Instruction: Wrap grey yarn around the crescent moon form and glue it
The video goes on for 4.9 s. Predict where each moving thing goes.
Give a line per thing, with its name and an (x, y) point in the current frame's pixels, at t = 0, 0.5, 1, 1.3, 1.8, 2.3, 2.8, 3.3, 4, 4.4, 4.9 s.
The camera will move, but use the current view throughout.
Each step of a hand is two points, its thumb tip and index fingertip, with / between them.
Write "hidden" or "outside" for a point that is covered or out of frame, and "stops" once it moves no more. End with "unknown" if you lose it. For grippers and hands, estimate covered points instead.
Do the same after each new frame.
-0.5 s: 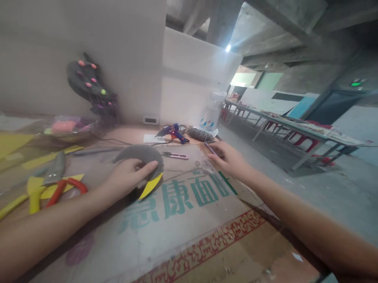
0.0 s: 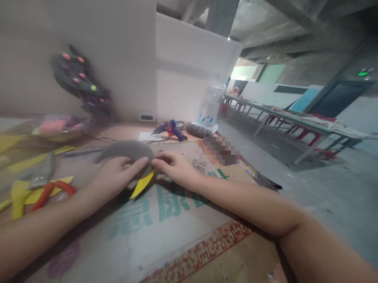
yellow crescent moon wrapped in grey yarn: (137, 154) (139, 153) (136, 150) (136, 150) (140, 150) (139, 148) (141, 151) (139, 150) (144, 152) (143, 152) (147, 158)
right hand: (150, 162)/(150, 163) (156, 157)/(154, 167) (152, 167)/(148, 151) (155, 162)/(151, 155) (156, 157)/(158, 163) (152, 165)/(152, 160) (153, 167)/(156, 171) (158, 155)/(156, 156) (158, 157)/(157, 165) (155, 159)/(153, 163) (160, 152)/(160, 160)

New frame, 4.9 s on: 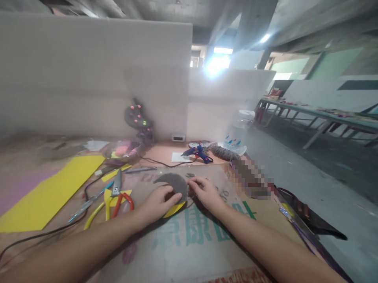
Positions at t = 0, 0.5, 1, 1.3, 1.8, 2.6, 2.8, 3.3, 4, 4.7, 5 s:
yellow crescent moon wrapped in grey yarn: (178, 185) (178, 183) (178, 185) (181, 176) (180, 177) (179, 178) (180, 178) (181, 180) (178, 182) (172, 171) (170, 169)
left hand: (182, 192)/(169, 201) (182, 192)/(169, 203) (181, 194)/(168, 203) (184, 186)/(172, 196) (181, 184)/(175, 194) (181, 185)/(170, 194) (182, 186)/(171, 195) (183, 188)/(172, 197) (181, 185)/(179, 190) (178, 180)/(176, 188) (178, 177)/(176, 184)
right hand: (189, 180)/(188, 187) (203, 179)/(197, 179) (201, 177)/(196, 177) (200, 177)/(198, 184) (203, 176)/(200, 178) (187, 193)/(187, 196) (188, 193)/(188, 197) (188, 194)/(190, 198) (187, 197)/(188, 198) (185, 210)/(180, 196) (190, 201)/(183, 192)

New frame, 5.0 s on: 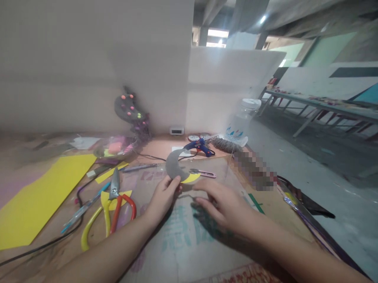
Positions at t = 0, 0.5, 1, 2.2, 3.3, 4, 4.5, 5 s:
yellow crescent moon wrapped in grey yarn: (173, 167) (173, 166) (173, 166) (173, 160) (153, 157) stops
blue hot glue gun: (199, 145) (199, 145) hidden (224, 162) (218, 183) (216, 183) stops
left hand: (183, 176)/(181, 182) (182, 175)/(183, 183) (181, 175)/(181, 185) (177, 172)/(177, 180) (166, 162)/(166, 162) (166, 162)/(168, 164) (167, 162)/(169, 164) (167, 162)/(169, 160)
right hand: (200, 201)/(191, 192) (213, 159)/(212, 145) unknown

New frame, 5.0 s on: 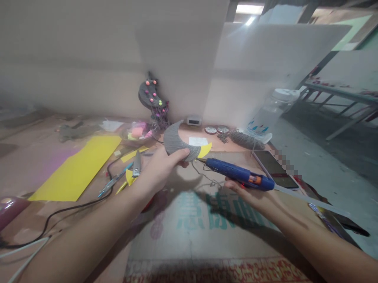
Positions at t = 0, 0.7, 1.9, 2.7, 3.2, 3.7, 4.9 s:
yellow crescent moon wrapped in grey yarn: (175, 144) (175, 144) (176, 145) (177, 145) (173, 145) (188, 157) (187, 159)
blue hot glue gun: (239, 174) (240, 170) (241, 166) (240, 166) (257, 145) (210, 137) (213, 140)
left hand: (189, 149)/(190, 148) (190, 149)/(190, 147) (191, 151)/(190, 153) (192, 152)/(189, 154) (188, 149)/(185, 151) (197, 162)/(194, 164) (197, 162)/(195, 164)
right hand: (221, 180)/(232, 184) (224, 176)/(230, 181) (225, 173)/(231, 175) (226, 171)/(231, 175) (246, 149)/(240, 165) (207, 143)/(210, 142) unknown

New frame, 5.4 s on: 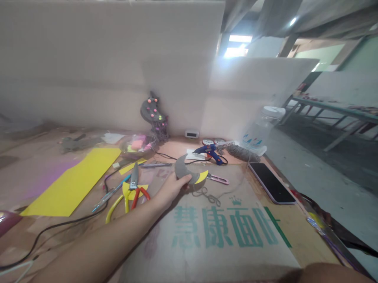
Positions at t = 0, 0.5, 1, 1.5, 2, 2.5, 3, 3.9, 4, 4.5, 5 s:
yellow crescent moon wrapped in grey yarn: (184, 172) (185, 172) (186, 172) (197, 186) (195, 180) (195, 180) (195, 181) (197, 188) (197, 188) (189, 174) (191, 175)
left hand: (196, 175)/(193, 179) (195, 175)/(191, 179) (194, 176)/(193, 178) (201, 190)/(200, 182) (203, 194)/(197, 184) (202, 198)/(196, 185) (191, 179)/(193, 169) (195, 183)/(196, 169) (196, 184)/(197, 170) (191, 173)/(186, 159) (194, 173)/(193, 172)

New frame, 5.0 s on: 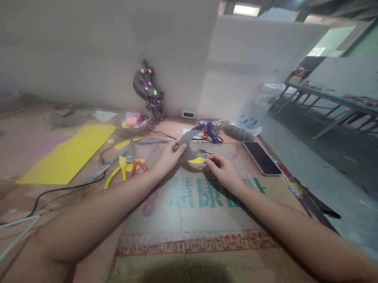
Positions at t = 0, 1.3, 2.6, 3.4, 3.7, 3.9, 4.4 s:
left hand: (189, 144)/(187, 145) (192, 150)/(190, 148) (190, 147)/(188, 148) (193, 156)/(193, 152) (192, 148)/(186, 158) stops
right hand: (204, 160)/(205, 164) (210, 155)/(207, 154) (205, 161)/(207, 165) (208, 154)/(211, 162) (208, 157)/(210, 165) (205, 159)/(207, 166) (206, 160)/(202, 151)

